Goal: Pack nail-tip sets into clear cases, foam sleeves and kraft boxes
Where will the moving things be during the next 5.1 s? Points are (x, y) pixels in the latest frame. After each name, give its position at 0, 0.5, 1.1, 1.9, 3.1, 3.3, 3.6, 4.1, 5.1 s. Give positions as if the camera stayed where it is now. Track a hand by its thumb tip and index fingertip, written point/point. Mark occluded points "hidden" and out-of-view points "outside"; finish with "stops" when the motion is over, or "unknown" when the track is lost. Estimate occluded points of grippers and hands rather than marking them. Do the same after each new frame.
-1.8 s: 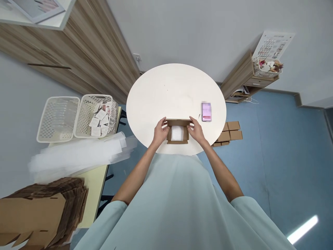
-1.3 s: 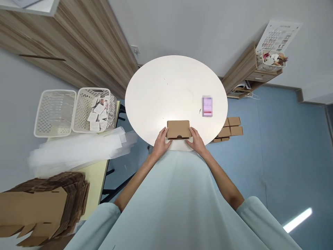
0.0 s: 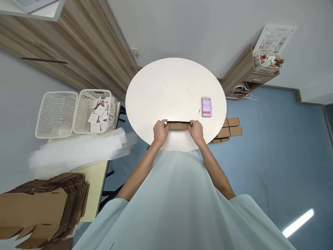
kraft cardboard box: (178, 126) (177, 126) (177, 126) (177, 125) (183, 131) (185, 134) (189, 141) (209, 151) (236, 131)
left hand: (170, 123)/(169, 120) (166, 127)/(168, 121) (167, 124)/(166, 120) (167, 126)/(166, 121) (175, 137)/(171, 133) (178, 142)/(173, 136) (184, 151)/(181, 145) (203, 156)/(199, 155) (232, 135)/(228, 136)
right hand: (188, 124)/(187, 123) (188, 128)/(187, 124) (188, 126)/(188, 123) (188, 125)/(188, 121) (194, 135)/(193, 135) (195, 139)/(194, 137) (199, 145)/(198, 143) (222, 155)/(217, 152) (246, 132)/(243, 134)

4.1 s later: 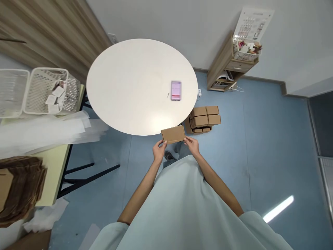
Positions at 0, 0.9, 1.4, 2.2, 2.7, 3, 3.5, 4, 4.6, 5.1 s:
kraft cardboard box: (173, 135) (209, 118) (203, 117) (203, 121) stops
left hand: (167, 140)/(165, 140) (204, 122)/(202, 123) (199, 120)/(197, 119) (208, 116)/(206, 116) (203, 116)/(200, 118) (178, 128)/(176, 129) (116, 153)/(120, 154) (37, 155)/(51, 157) (30, 144)/(34, 143) (46, 137)/(44, 135)
right hand: (184, 138)/(184, 137) (218, 119)/(217, 121) unknown

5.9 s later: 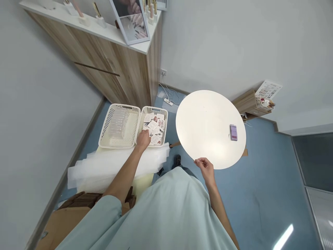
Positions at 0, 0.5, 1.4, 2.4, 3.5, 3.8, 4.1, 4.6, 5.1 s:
card of purple nail tips: hidden (147, 129) (223, 148) (227, 148) (228, 151) (226, 152) (226, 151) (229, 156) (229, 153)
left hand: (150, 137)/(149, 132) (146, 134)/(145, 135) (224, 144)/(217, 146) (228, 143)/(223, 143) (231, 149)/(224, 144) (229, 151)/(219, 145) (228, 152)/(218, 146) (230, 154)/(221, 150) (228, 157)/(220, 154)
right hand: (197, 159)/(197, 161) (203, 158)/(202, 159) (229, 149)/(225, 152) (229, 152)/(227, 154) (232, 154)/(228, 157) (231, 156)/(228, 158) (231, 154)/(228, 156) (236, 154)/(230, 155) (237, 151)/(232, 153)

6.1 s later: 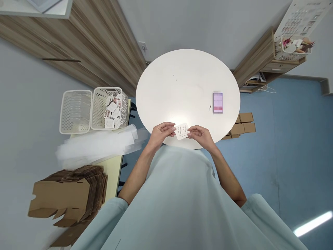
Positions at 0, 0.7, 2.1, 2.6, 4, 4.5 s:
card of purple nail tips: (182, 131) (175, 135) (160, 127) (149, 124) (153, 126) (153, 126)
clear plastic hinged case: hidden hidden hidden hidden (136, 111) (188, 113)
left hand: (176, 128)/(176, 125) (175, 128)/(172, 124) (112, 125)/(114, 120) (74, 122)/(61, 116) (145, 120)/(119, 96) (193, 120)/(183, 100)
right hand: (188, 134)/(188, 131) (175, 138)/(178, 139) (140, 127)/(143, 129) (108, 120)/(114, 121) (147, 118)/(150, 114) (207, 110)/(208, 108)

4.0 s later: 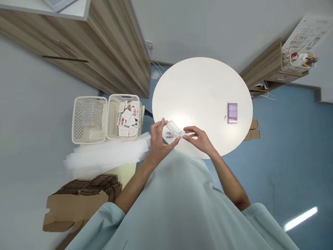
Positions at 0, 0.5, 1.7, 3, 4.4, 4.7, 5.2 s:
card of purple nail tips: (170, 135) (170, 135) (170, 135) (170, 135) (171, 134) (173, 134) (183, 132)
clear plastic hinged case: (174, 128) (221, 131) (207, 140) (186, 145) (148, 147) (152, 142) (178, 135)
left hand: (181, 138)/(164, 117) (224, 136)/(218, 119) (202, 133)/(198, 127) (182, 148)/(183, 137) (145, 152)/(144, 143) (150, 147)/(149, 138) (176, 143)/(174, 130)
right hand: (183, 136)/(183, 130) (227, 122)/(227, 119) (215, 146)/(208, 135) (190, 154)/(191, 146) (173, 138)/(173, 131) (176, 134)/(176, 131) (186, 134)/(189, 130)

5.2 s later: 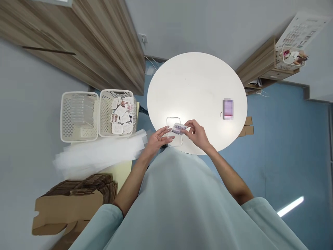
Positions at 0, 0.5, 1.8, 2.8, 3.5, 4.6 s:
card of purple nail tips: (179, 128) (189, 139) (193, 139) (194, 132) (201, 136) (174, 139)
clear plastic hinged case: (174, 131) (189, 132) (194, 138) (194, 132) (201, 136) (173, 140)
left hand: (173, 139)/(170, 126) (189, 139)/(184, 126) (185, 135)/(185, 129) (191, 136)/(185, 130) (199, 141)/(193, 138) (168, 147)/(168, 143)
right hand: (183, 130)/(186, 126) (194, 138)/(193, 134) (207, 134)/(203, 133) (202, 138)/(201, 140) (208, 141)/(206, 144) (178, 143)/(180, 146)

